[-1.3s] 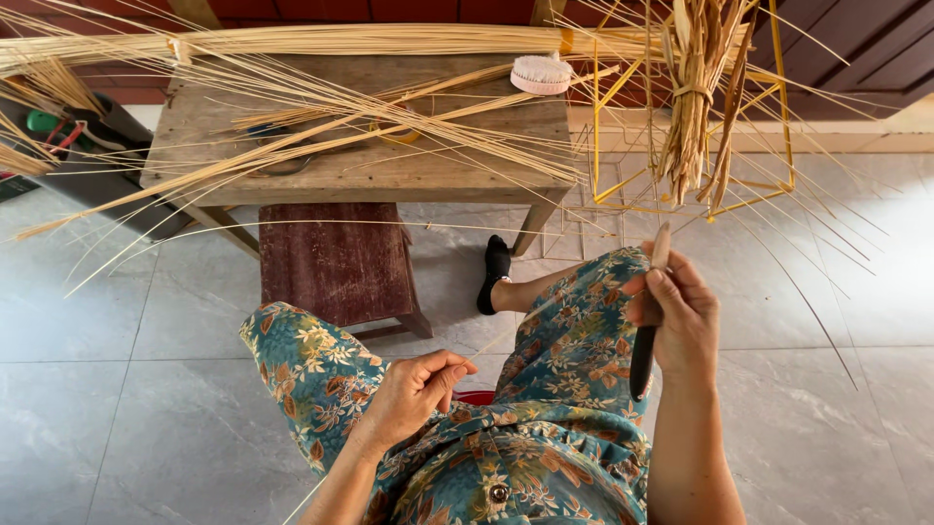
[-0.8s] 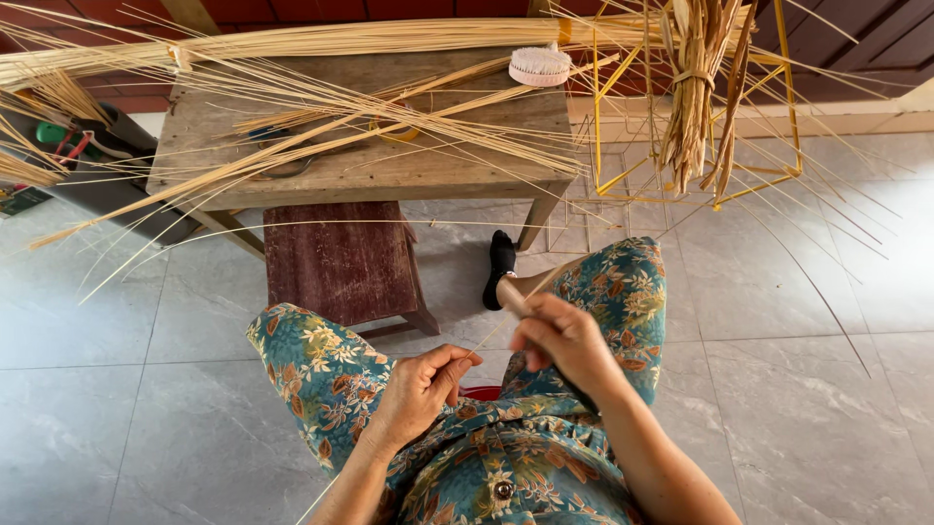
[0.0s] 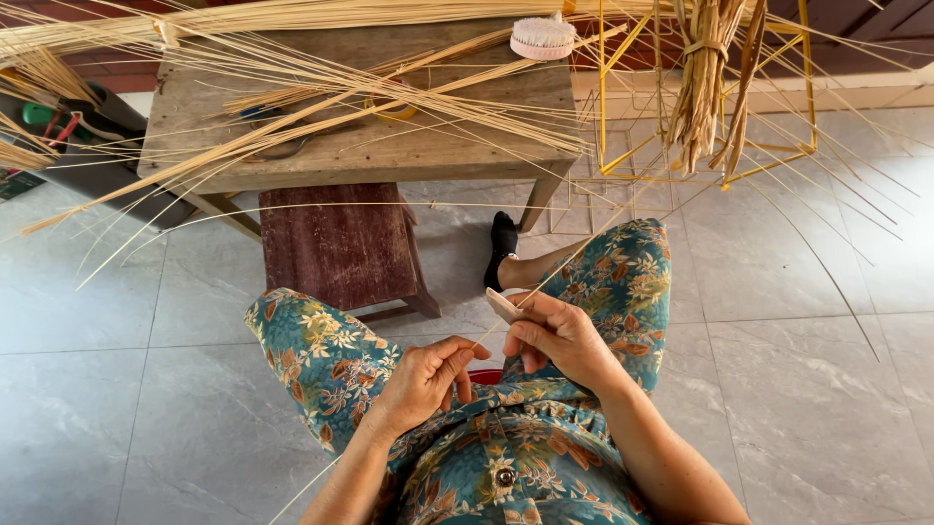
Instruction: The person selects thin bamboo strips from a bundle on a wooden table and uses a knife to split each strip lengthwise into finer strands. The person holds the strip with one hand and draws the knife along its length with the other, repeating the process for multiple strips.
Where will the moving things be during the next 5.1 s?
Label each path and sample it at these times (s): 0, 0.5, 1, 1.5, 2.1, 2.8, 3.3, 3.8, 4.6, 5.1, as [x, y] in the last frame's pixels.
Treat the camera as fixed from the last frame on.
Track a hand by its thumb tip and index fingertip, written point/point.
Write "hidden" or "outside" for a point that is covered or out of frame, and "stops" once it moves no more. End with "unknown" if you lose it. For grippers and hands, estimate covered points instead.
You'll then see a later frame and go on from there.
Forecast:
black-handled knife: [543, 340] [600, 307] [578, 327] [647, 290] [580, 319] [557, 324] [641, 297] [602, 309] [656, 294] [641, 310]
thin bamboo strip: [496, 324] [496, 331] [493, 323] [493, 330] [475, 310] [473, 317] [472, 307] [485, 320] stops
left hand: [472, 351]/[488, 359] [458, 359]/[472, 369] [453, 355]/[469, 366] [448, 360]/[463, 372] [438, 348]/[455, 353] [443, 350]/[449, 338] [436, 346]/[446, 342] [444, 356]/[457, 354] stops
right hand: [515, 325]/[503, 310] [590, 273]/[581, 264] [561, 305]/[553, 276] [640, 254]/[637, 236] [562, 311]/[559, 258] [538, 317]/[524, 269] [639, 266]/[660, 220] [595, 278]/[617, 223] [671, 259]/[699, 219] [628, 281]/[661, 219]

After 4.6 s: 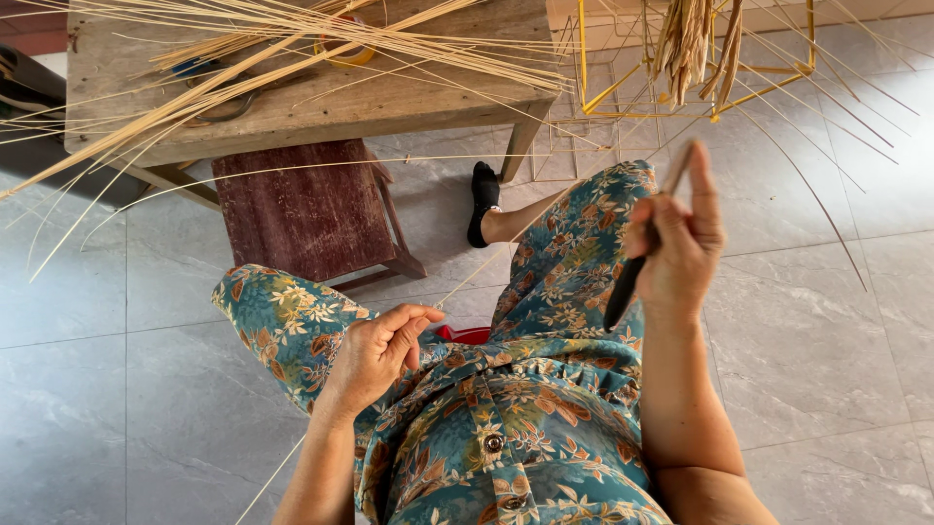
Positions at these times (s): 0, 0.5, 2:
black-handled knife: [647, 238] [631, 256] [682, 231]
left hand: [426, 322]/[440, 318] [426, 323]/[438, 313] [416, 313]/[422, 298]
right hand: [662, 199]/[692, 152] [616, 226]/[651, 154] [679, 191]/[709, 141]

